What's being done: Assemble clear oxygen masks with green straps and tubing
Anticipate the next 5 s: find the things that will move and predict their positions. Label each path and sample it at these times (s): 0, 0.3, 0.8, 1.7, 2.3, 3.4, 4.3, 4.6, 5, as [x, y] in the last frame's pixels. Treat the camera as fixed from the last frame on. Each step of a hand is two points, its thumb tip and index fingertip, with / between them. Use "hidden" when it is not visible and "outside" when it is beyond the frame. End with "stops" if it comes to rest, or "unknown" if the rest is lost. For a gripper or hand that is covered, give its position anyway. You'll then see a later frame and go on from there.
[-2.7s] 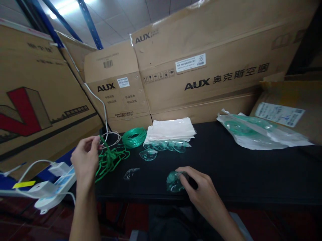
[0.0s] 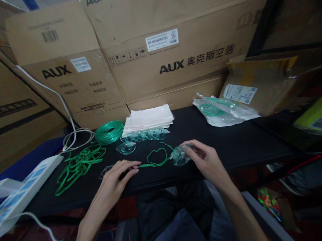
clear oxygen mask: [181, 155] [180, 154] [171, 149] [168, 152] [170, 151] [164, 155] stops
green elastic strap: [156, 159] [158, 156] [158, 154] [156, 155] [158, 156] [159, 159] [162, 159] [164, 158] [164, 157]
left hand: [136, 171]/[140, 166] [143, 167]/[144, 167] [165, 155]/[163, 155] [160, 155]/[161, 157] [162, 155]/[161, 154] [171, 164]/[169, 154] [164, 163]/[163, 157] stops
right hand: [183, 148]/[181, 149] [184, 146]/[182, 147] [174, 147]/[169, 140] [171, 154]/[165, 146] [170, 160]/[166, 147] [169, 159]/[167, 160] [175, 153]/[175, 154] [183, 147]/[182, 148] [185, 145]/[184, 144]

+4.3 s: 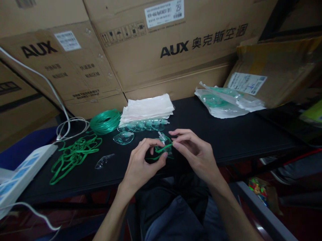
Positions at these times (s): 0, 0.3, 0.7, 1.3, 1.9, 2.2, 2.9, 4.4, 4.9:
clear oxygen mask: [165, 144] [165, 144] [164, 145] [174, 142] [180, 140] [179, 139] [176, 136] [169, 140] [168, 141]
green elastic strap: [161, 150] [163, 148] [163, 148] [164, 144] [165, 150] [166, 149] [158, 142] [158, 153] [157, 153]
left hand: [163, 154]/[162, 148] [162, 153]/[162, 148] [163, 153]/[161, 147] [161, 148]/[159, 140] [161, 144]/[165, 140] [162, 146]/[162, 147] [150, 140]/[149, 140] [161, 151]/[162, 154] [164, 151]/[164, 154]
right hand: [175, 144]/[175, 145] [184, 137]/[183, 139] [186, 136]/[185, 135] [179, 142]/[176, 128] [183, 140]/[177, 131] [183, 142]/[174, 131] [174, 139]/[171, 130] [173, 147]/[166, 133] [171, 149]/[164, 135]

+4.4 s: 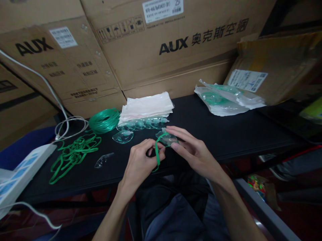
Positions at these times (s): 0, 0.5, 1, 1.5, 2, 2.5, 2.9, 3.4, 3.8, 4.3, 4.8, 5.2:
clear oxygen mask: [169, 139] [168, 140] [167, 140] [168, 140] [167, 140] [168, 139] [166, 140] [166, 137] [162, 152] [155, 146] [149, 145] [149, 146]
green elastic strap: [157, 151] [157, 152] [156, 153] [155, 153] [156, 153] [153, 149] [153, 149] [156, 153] [159, 160] [158, 146] [151, 147] [150, 149]
left hand: [161, 149]/[162, 153] [164, 149]/[164, 152] [166, 150]/[169, 147] [169, 152]/[171, 145] [167, 150]/[168, 145] [162, 148]/[163, 144] [166, 149]/[167, 145] [142, 136]/[144, 131] [169, 154]/[172, 137] [162, 148]/[165, 136] [156, 147]/[158, 136] [157, 149]/[158, 136]
right hand: [173, 145]/[165, 131] [171, 148]/[164, 134] [171, 146]/[163, 135] [172, 146]/[164, 135] [172, 148]/[165, 133] [167, 148]/[165, 148] [168, 148]/[168, 150] [174, 139]/[175, 143] [170, 146]/[169, 149] [177, 138]/[177, 141] [186, 132]/[187, 134] [190, 131]/[190, 133]

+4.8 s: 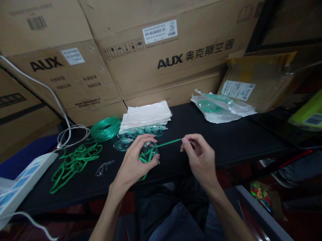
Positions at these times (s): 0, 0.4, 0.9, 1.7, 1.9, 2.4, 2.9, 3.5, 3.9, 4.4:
clear oxygen mask: [148, 152] [149, 153] [166, 146] [167, 150] [166, 156] [174, 146] [207, 125] [191, 130] stops
green elastic strap: [150, 154] [150, 156] [159, 168] [154, 170] [154, 179] [163, 175] [178, 138] [171, 153] stops
left hand: [156, 154]/[158, 143] [156, 156]/[157, 144] [169, 155]/[164, 153] [160, 146]/[159, 159] [160, 144]/[157, 157] [165, 150]/[170, 151] [165, 152]/[164, 143] [112, 128]/[109, 126] [111, 125]/[109, 126] [102, 117]/[105, 122]
right hand: [183, 139]/[184, 142] [186, 138]/[187, 140] [167, 154]/[163, 141] [166, 160]/[165, 143] [165, 166]/[163, 151] [168, 154]/[172, 140] [202, 127]/[201, 123] [186, 135]/[187, 128] stops

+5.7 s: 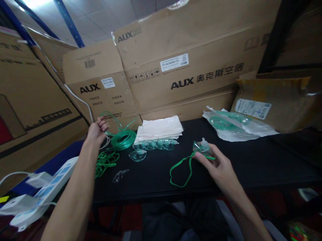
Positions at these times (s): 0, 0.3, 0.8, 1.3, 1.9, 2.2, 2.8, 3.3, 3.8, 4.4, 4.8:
clear oxygen mask: [202, 147] [201, 148] [202, 147] [235, 148] [223, 185] [200, 194] [200, 190] [193, 187] [191, 186] [183, 162] [189, 155]
green elastic strap: [182, 171] [181, 170] [181, 170] [215, 172] [217, 208] [183, 214] [187, 209] [187, 210] [196, 198] [180, 198] [186, 194]
coiled green tubing: [115, 125] [97, 104] [85, 70] [182, 171] [177, 171] [177, 171] [177, 171] [174, 171] [169, 169] [164, 168] [166, 166]
left hand: [98, 116]/[99, 118] [76, 99]/[80, 101] [47, 58]/[60, 55] [181, 168]/[185, 170] [152, 174]/[157, 167] [152, 175]/[156, 170] [158, 183]/[158, 172] [152, 181]/[155, 182] [173, 182]/[174, 181] [170, 173]/[173, 174] [173, 171]/[177, 169]
right hand: [196, 153]/[197, 146] [195, 153]/[197, 146] [197, 152]/[199, 146] [229, 148]/[227, 145] [210, 194]/[204, 182] [196, 206]/[186, 193] [191, 196]/[188, 189] [187, 190]/[183, 185] [180, 189]/[181, 180] [173, 165]/[179, 168] [181, 156]/[185, 158]

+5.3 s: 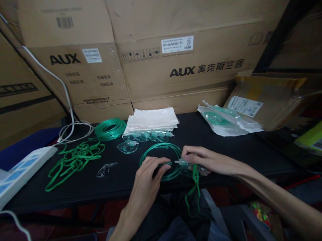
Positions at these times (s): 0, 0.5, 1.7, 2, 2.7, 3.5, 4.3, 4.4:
clear oxygen mask: [190, 166] [186, 170] [186, 165] [185, 164] [184, 164] [185, 170] [182, 165] [183, 161]
green elastic strap: [194, 191] [192, 192] [191, 192] [189, 192] [191, 193] [194, 203] [190, 143] [199, 146]
coiled green tubing: [161, 159] [162, 160] [163, 159] [162, 159] [162, 159] [161, 165] [167, 173] [168, 172]
left hand: [168, 166]/[170, 163] [170, 168]/[173, 165] [170, 172]/[172, 170] [172, 172]/[172, 170] [171, 172]/[171, 170] [145, 156]/[143, 156] [150, 165]/[154, 161] [152, 162]/[156, 160]
right hand: [184, 156]/[187, 164] [183, 162]/[184, 171] [179, 173]/[180, 174] [175, 170]/[178, 173] [175, 169]/[177, 173] [176, 183]/[175, 176] [179, 171]/[172, 169] [175, 164]/[173, 161]

